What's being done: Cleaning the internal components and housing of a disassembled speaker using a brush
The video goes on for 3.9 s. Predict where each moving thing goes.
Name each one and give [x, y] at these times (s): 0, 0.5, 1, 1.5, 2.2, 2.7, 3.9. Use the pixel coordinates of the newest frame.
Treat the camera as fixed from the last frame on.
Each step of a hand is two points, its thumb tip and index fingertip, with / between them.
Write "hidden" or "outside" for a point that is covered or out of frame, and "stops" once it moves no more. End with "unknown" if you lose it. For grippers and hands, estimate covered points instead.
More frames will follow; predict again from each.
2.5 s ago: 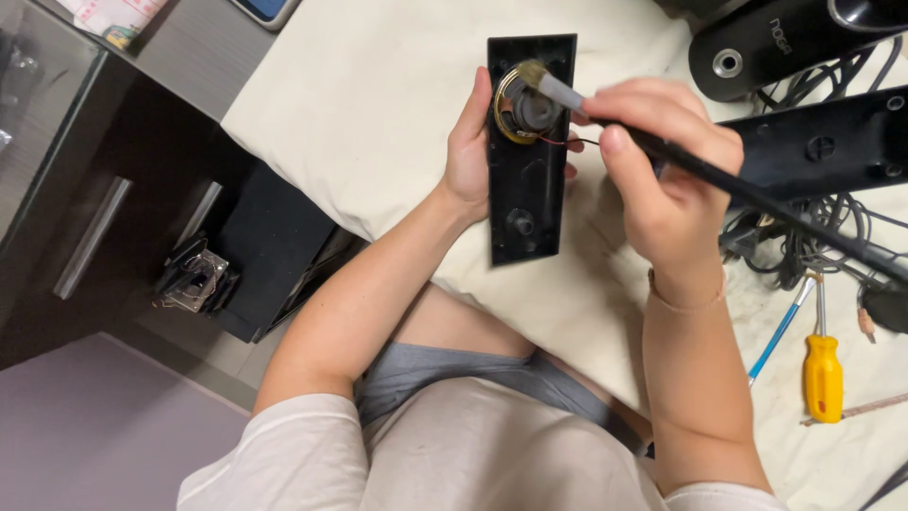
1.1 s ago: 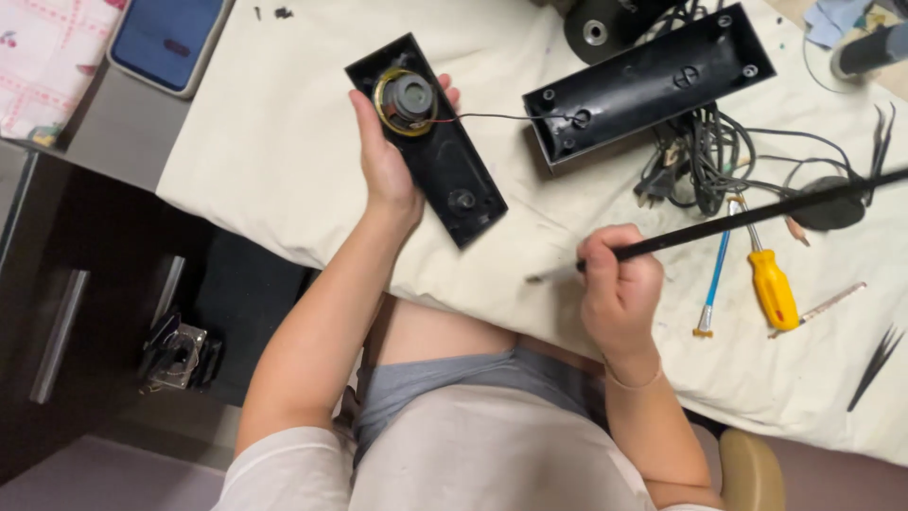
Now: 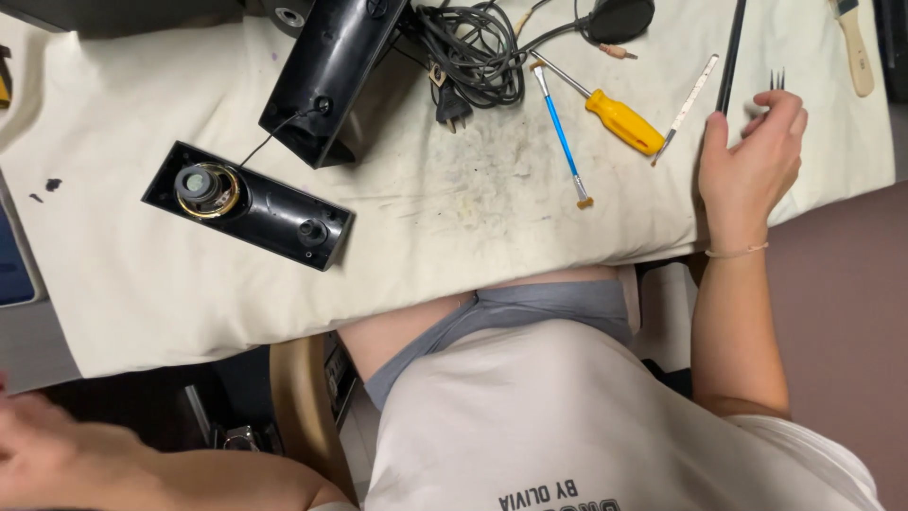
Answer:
black speaker front panel with driver: [250, 206] [250, 206] [237, 192] [170, 165] [179, 183] [215, 180] [117, 214]
black speaker rear housing: [340, 60] [340, 60] [340, 60] [330, 47] [338, 14] [316, 57] [314, 51]
small brush with clear pinkish handle: [687, 108] [675, 94] [642, 100] [383, 71] [394, 85] [360, 43] [351, 68]
left hand: [4, 408]/[16, 376] [253, 257]/[210, 229] [334, 229]/[244, 198] [243, 239]/[186, 209] [322, 231]/[296, 209] [278, 215]/[245, 213] [76, 262]/[126, 265]
right hand: [722, 119]/[757, 107] [670, 110]/[681, 140] [603, 97]/[611, 104] [338, 73]/[361, 102] [346, 78]/[393, 115] [354, 53]/[384, 63] [347, 59]/[376, 64]

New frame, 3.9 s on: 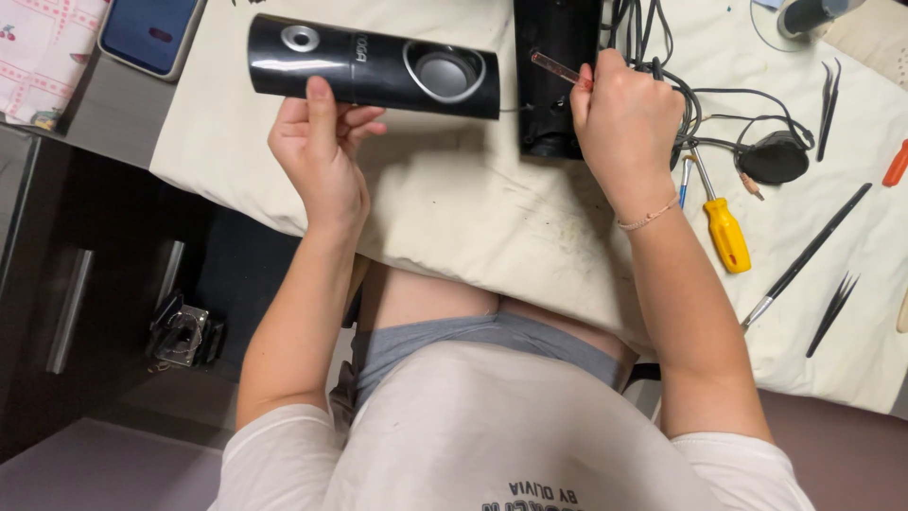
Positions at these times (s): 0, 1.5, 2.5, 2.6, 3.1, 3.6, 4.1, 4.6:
black speaker front panel with driver: [375, 67] [431, 40] [428, 63] [427, 62] [428, 45] [405, 48] stops
black speaker rear housing: [560, 50] [521, 112] [703, 48] [709, 49] [605, 34] [548, 93] [536, 81] [545, 76]
small brush with clear pinkish handle: [579, 80] [542, 79] [774, 26] [781, 27] [673, 42] [578, 56] [627, 38] [533, 55]
left hand: [316, 82]/[334, 110] [416, 56]/[468, 77] [478, 93]/[430, 46] [475, 94]/[426, 44] [483, 71]/[455, 9] [462, 12]/[503, 3] [453, 26]/[491, 8] [462, 11]/[484, 7]
right hand: [588, 72]/[606, 89] [528, 84]/[521, 93] [761, 27]/[755, 61] [771, 23]/[762, 61] [667, 33]/[678, 51] [561, 64]/[535, 67] [609, 6]/[575, 26] [530, 52]/[515, 30]

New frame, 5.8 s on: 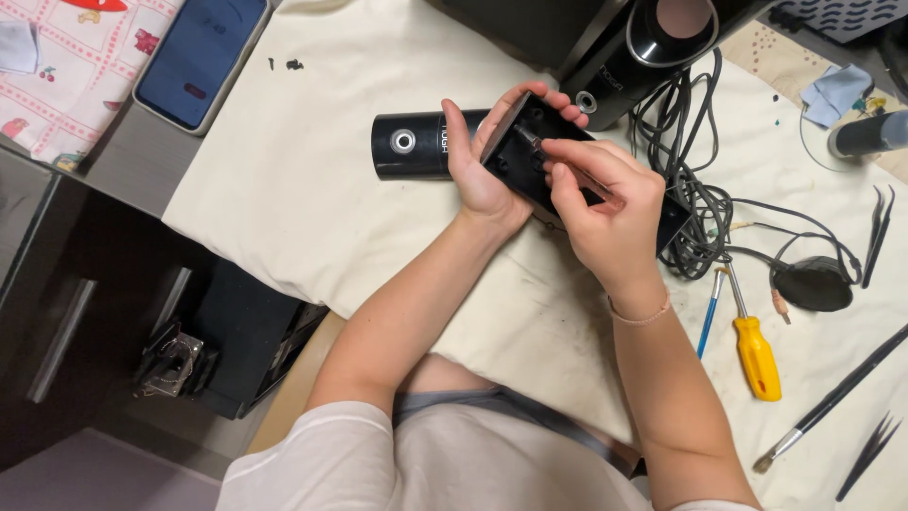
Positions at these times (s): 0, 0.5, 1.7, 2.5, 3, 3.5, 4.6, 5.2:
small brush with clear pinkish handle: [570, 168] [573, 167] [577, 167] [573, 176] [584, 170] [586, 172] [595, 162] [614, 164]
left hand: [441, 100]/[540, 93] [447, 98]/[547, 96] [455, 100]/[548, 99] [455, 99]/[548, 99] [456, 99]/[550, 99] [459, 94]/[552, 86] [516, 102]/[559, 88] [515, 106]/[558, 89]
right hand: [560, 164]/[547, 149] [559, 160]/[543, 154] [570, 159]/[545, 158] [569, 168]/[545, 168] [580, 159]/[556, 163] [576, 168]/[554, 163] [596, 152]/[580, 133] [626, 147]/[600, 143]

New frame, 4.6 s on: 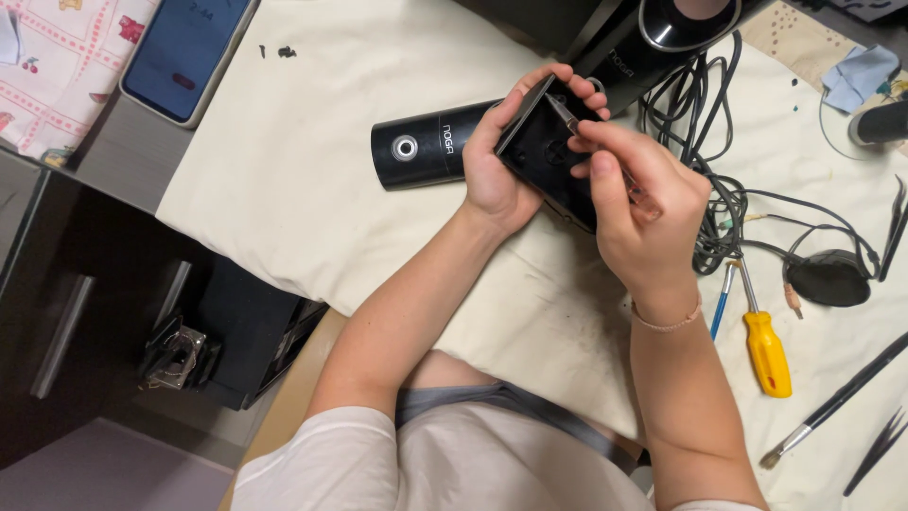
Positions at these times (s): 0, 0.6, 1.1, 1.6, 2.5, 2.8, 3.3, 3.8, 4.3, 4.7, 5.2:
small brush with clear pinkish handle: [602, 158] [623, 159] [597, 163] [594, 168] [585, 190] [595, 187] [587, 181] [601, 170] [610, 169] [607, 160] [612, 177]
left hand: [518, 93]/[564, 77] [517, 97]/[562, 78] [514, 97]/[560, 79] [505, 100]/[559, 84] [489, 112]/[552, 90] [487, 111]/[550, 88] [489, 106]/[548, 85] [477, 77]/[556, 76] [461, 76]/[557, 74] [460, 76]/[556, 74] [478, 79]/[557, 80]
right hand: [604, 147]/[586, 126] [636, 142]/[607, 136] [603, 154]/[580, 147] [599, 158]/[573, 154] [589, 182]/[558, 182] [601, 180]/[571, 182] [585, 172]/[562, 172] [603, 167]/[579, 159] [613, 169]/[589, 161] [614, 164]/[592, 152] [614, 178]/[585, 165]

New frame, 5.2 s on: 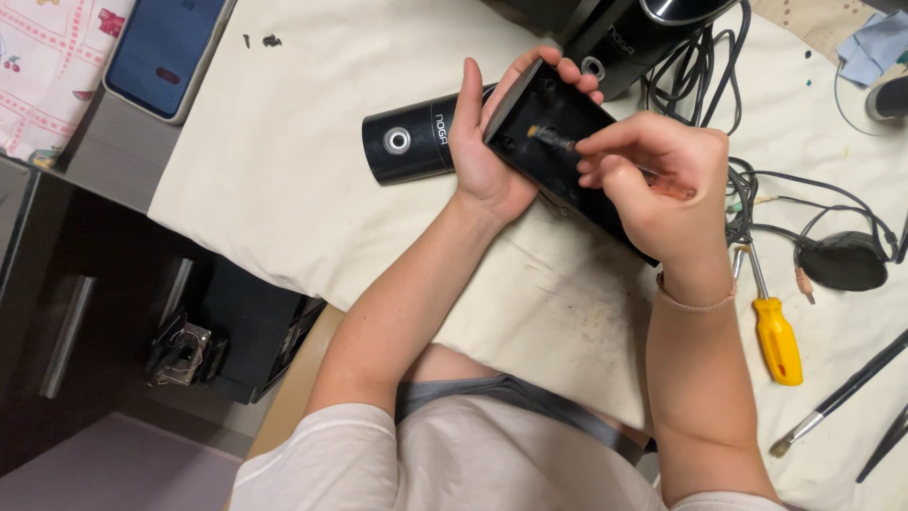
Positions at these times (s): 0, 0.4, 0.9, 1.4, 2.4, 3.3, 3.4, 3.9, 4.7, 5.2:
small brush with clear pinkish handle: [613, 162] [613, 174] [590, 175] [608, 173] [628, 163] [650, 170] [650, 161] [659, 160] [628, 144] [623, 135]
left hand: [468, 61]/[552, 60] [475, 77]/[550, 68] [476, 86]/[548, 71] [478, 85]/[548, 70] [477, 83]/[546, 70] [478, 83]/[547, 68] [479, 82]/[547, 68] [475, 81]/[545, 66] [474, 65]/[548, 57] [448, 57]/[549, 49]
right hand: [615, 163]/[584, 150] [617, 175]/[584, 168] [587, 180]/[557, 168] [582, 176]/[572, 172] [605, 168]/[574, 158] [628, 185]/[595, 186] [626, 172]/[590, 170] [636, 174]/[599, 169] [602, 138]/[578, 127] [605, 122]/[584, 108]

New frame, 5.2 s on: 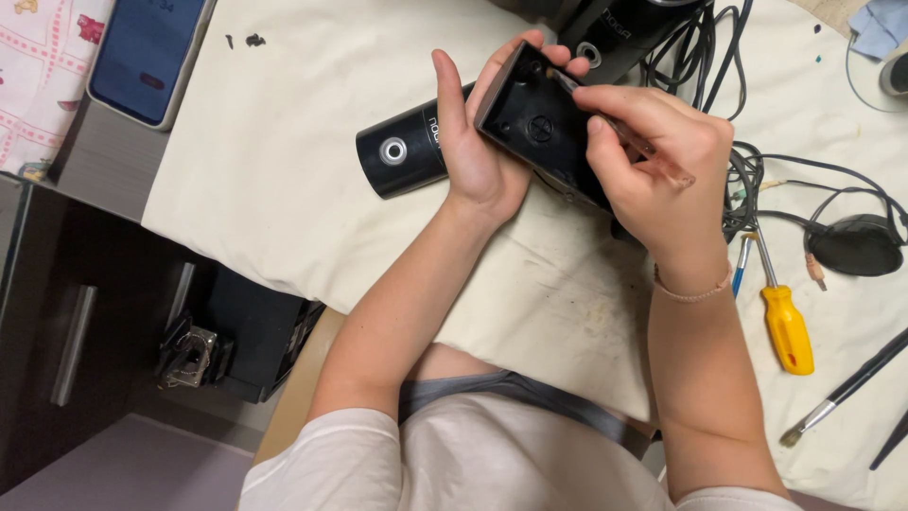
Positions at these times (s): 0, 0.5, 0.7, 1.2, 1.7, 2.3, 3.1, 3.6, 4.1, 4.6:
small brush with clear pinkish handle: [620, 128] [634, 143] [608, 148] [628, 153] [646, 150] [650, 162] [659, 171] [676, 159] [673, 165] [668, 152]
left hand: [433, 53]/[539, 40] [435, 53]/[543, 42] [437, 53]/[542, 48] [436, 53]/[542, 51] [437, 60]/[546, 52] [425, 67]/[541, 61] [426, 67]/[539, 60] [422, 68]/[538, 54] [439, 59]/[536, 46] [437, 56]/[539, 47]
right hand: [601, 115]/[578, 101] [615, 127]/[593, 119] [599, 137]/[576, 125] [608, 151]/[586, 145] [620, 153]/[588, 145] [620, 172]/[585, 174] [624, 180]/[595, 182] [650, 167]/[616, 167] [656, 166]/[629, 165] [646, 140]/[617, 132]

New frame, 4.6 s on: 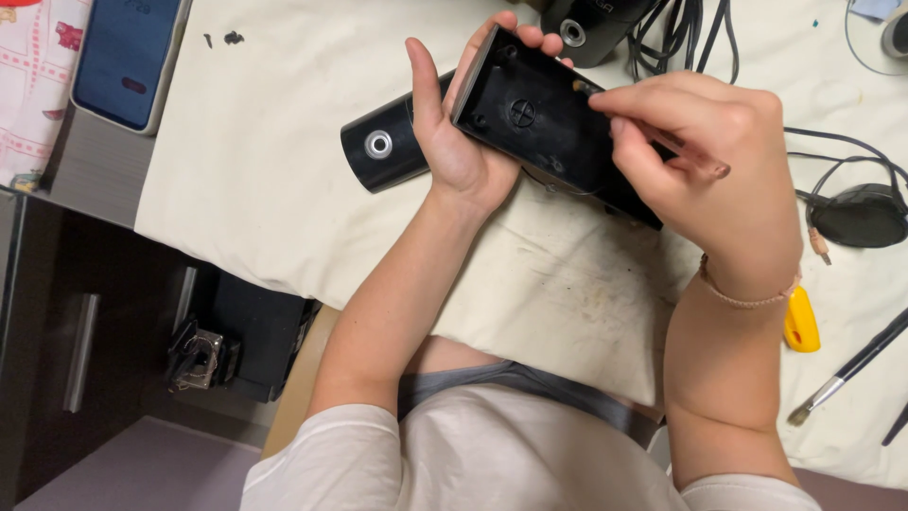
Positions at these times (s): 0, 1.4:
small brush with clear pinkish handle: [651, 128] [672, 159]
right hand: [628, 117]/[598, 110] [647, 181]/[601, 185]

